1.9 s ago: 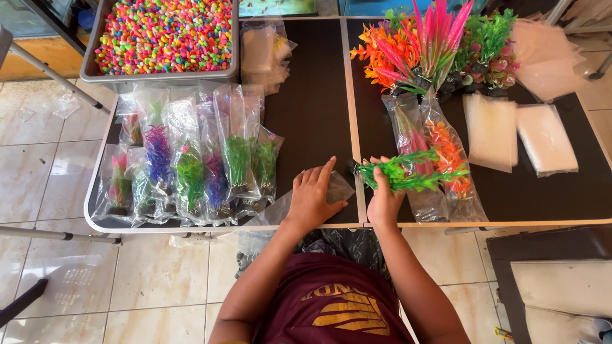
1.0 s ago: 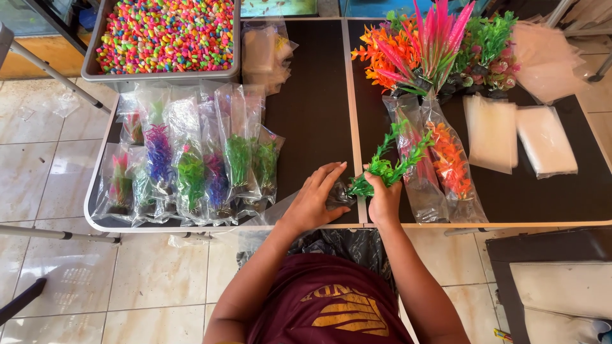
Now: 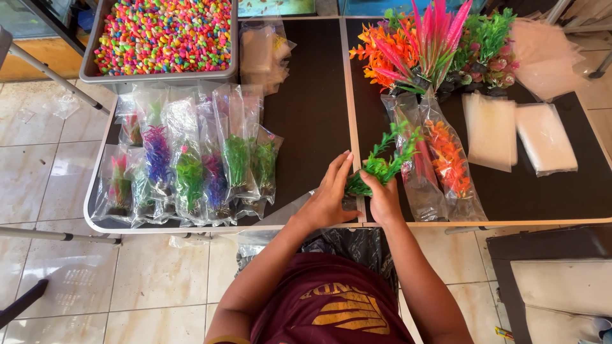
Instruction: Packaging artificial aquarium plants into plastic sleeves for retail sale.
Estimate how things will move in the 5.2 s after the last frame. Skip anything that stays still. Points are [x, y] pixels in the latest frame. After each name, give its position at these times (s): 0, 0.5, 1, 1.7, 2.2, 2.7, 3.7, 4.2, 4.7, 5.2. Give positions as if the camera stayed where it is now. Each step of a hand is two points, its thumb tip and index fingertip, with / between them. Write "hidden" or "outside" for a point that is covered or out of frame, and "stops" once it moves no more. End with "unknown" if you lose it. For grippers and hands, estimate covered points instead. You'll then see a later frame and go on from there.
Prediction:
green artificial aquarium plant: [378, 170] [372, 173] [371, 172] [370, 173] [371, 172] [368, 174] [360, 191] [353, 197] [356, 194] [363, 194]
clear plastic sleeve: [292, 212] [291, 212] [299, 212] [292, 211] [283, 209] [285, 208] [285, 209] [286, 205] [286, 207] [296, 195]
left hand: [358, 217]/[352, 155] [370, 223]/[345, 150] [347, 226]/[315, 169] [353, 206]/[335, 165] [352, 206]/[329, 151] [346, 195]/[334, 183] [341, 209]/[339, 190] [346, 207]/[345, 169] [357, 221]/[331, 159] [341, 196]/[350, 177]
right hand: [359, 171]/[367, 161] [354, 175]/[361, 164] [354, 179]/[363, 170] [352, 177]/[367, 165] [362, 184]/[372, 175] [356, 181]/[367, 175] [343, 212]/[334, 177] [355, 206]/[349, 189] [349, 201]/[348, 189] [350, 198]/[354, 187]

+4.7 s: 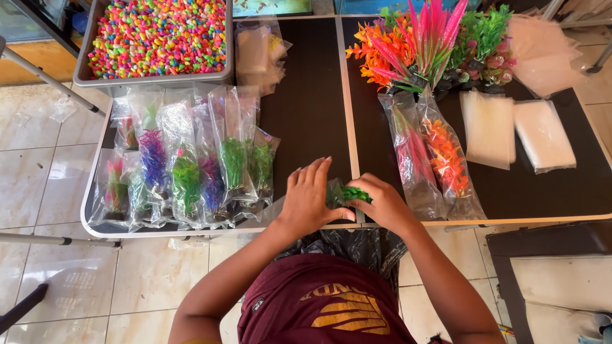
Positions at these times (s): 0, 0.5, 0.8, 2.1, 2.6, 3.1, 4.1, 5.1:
green artificial aquarium plant: [354, 194] [361, 193] [378, 184] [328, 199] [326, 196] [328, 192] [325, 182] [323, 170]
clear plastic sleeve: [284, 208] [294, 196] [319, 196] [313, 132] stops
left hand: [355, 222]/[329, 159] [339, 196]/[347, 177] [349, 176]/[353, 149] [330, 156]/[315, 146] [334, 157]/[324, 156] [333, 157]/[322, 156] [334, 159]/[324, 154] [319, 151]/[327, 155]
right hand: [347, 200]/[346, 189] [348, 198]/[352, 187] [362, 183]/[371, 174] [329, 198]/[335, 182] [324, 190]/[329, 173] [318, 200]/[337, 175] [317, 206]/[327, 183] [316, 210]/[321, 191]

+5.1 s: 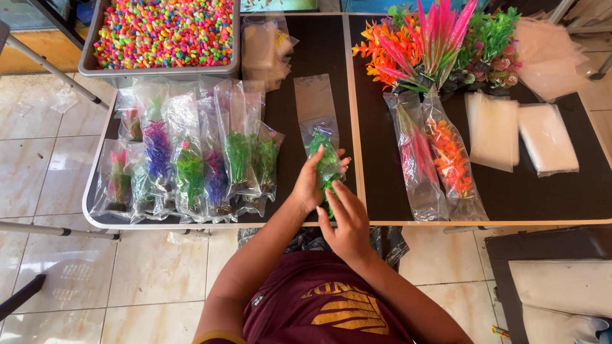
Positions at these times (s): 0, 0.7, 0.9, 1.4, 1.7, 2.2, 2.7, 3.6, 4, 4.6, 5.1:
green artificial aquarium plant: [327, 168] [322, 152] [321, 152] [324, 147] [323, 138] [323, 128] [320, 121] [322, 135] [322, 135] [324, 141] [324, 148]
clear plastic sleeve: [319, 131] [319, 130] [319, 130] [320, 131] [321, 131] [322, 130] [321, 128] [324, 149] [324, 150] [326, 154] [329, 159]
left hand: [323, 149]/[331, 153] [330, 155]/[329, 154] [330, 152]/[329, 152] [329, 155]/[330, 155] [332, 158]/[331, 156] [333, 157]/[329, 155] [336, 157]/[335, 151] [325, 155]/[336, 155] [320, 152]/[334, 155] [322, 148]/[339, 148] [316, 139]/[334, 140]
right hand: [320, 208]/[325, 189] [321, 190]/[322, 171] [319, 198]/[325, 176] [315, 210]/[322, 187] [314, 208]/[320, 183] [298, 199]/[321, 165] [297, 190]/[318, 152] [300, 224]/[323, 171] [302, 218]/[322, 169] [325, 225]/[320, 202] [335, 235]/[334, 207]

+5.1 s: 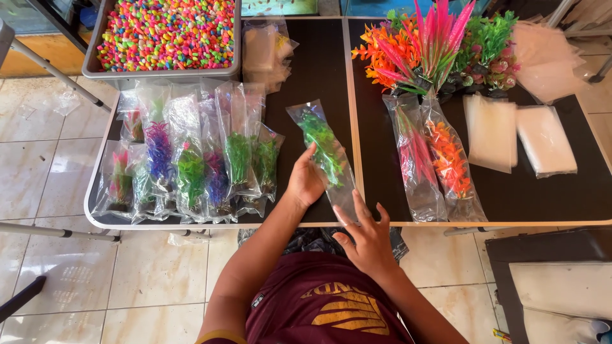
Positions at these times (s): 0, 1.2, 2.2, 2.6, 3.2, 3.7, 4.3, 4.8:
green artificial aquarium plant: [323, 148] [323, 151] [337, 151] [315, 167] [307, 180] [305, 182] [301, 189] [295, 194]
clear plastic sleeve: [328, 160] [335, 158] [352, 154] [329, 165] [311, 178] [308, 181] [307, 186] [305, 188]
left hand: [315, 140]/[333, 141] [311, 141]/[307, 136] [305, 144]/[292, 135] [270, 168]/[259, 163] [271, 192]/[249, 188] [271, 195]/[247, 186] [349, 199]/[344, 170] [344, 211]/[336, 175]
right hand: [333, 234]/[333, 207] [382, 188]/[389, 175] [422, 174]/[424, 175] [414, 162]/[418, 160] [336, 179]/[349, 154] [344, 170]/[359, 150] [357, 168]/[358, 148] [346, 169]/[344, 148]

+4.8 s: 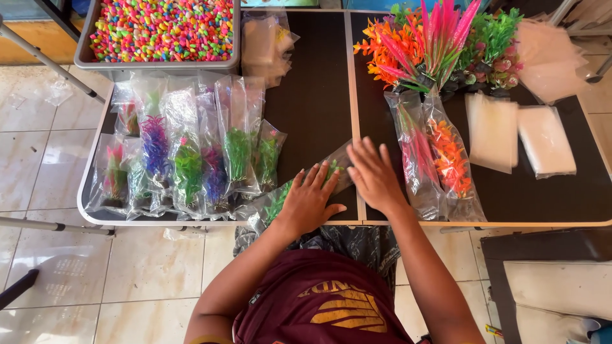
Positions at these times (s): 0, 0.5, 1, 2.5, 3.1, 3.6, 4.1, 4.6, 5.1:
green artificial aquarium plant: [296, 192] [295, 191] [296, 192] [312, 184] [326, 192] [334, 190] [335, 171] [340, 181] [345, 180]
clear plastic sleeve: [306, 186] [306, 185] [308, 184] [317, 179] [335, 186] [339, 187] [345, 173] [347, 188] [352, 190]
left hand: [346, 210]/[338, 172] [344, 208]/[336, 173] [357, 200]/[346, 169] [329, 193]/[329, 164] [329, 216]/[318, 176] [313, 220]/[315, 199] [302, 176]/[295, 160] [301, 153]/[303, 154] [311, 150]/[307, 146]
right hand: [348, 167]/[346, 145] [352, 164]/[357, 143] [357, 165]/[373, 144] [347, 171]/[376, 142] [340, 194]/[340, 166] [359, 183]/[362, 165] [357, 184]/[362, 169] [368, 202]/[365, 201] [357, 205]/[359, 183]

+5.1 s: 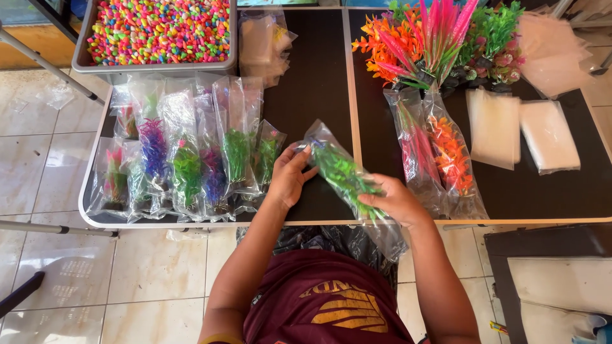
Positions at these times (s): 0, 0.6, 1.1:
green artificial aquarium plant: [344, 178] [383, 152] [435, 118]
clear plastic sleeve: [352, 187] [385, 168] [436, 137]
right hand: [357, 202]/[360, 180] [388, 169]/[395, 152] [438, 143]/[451, 125]

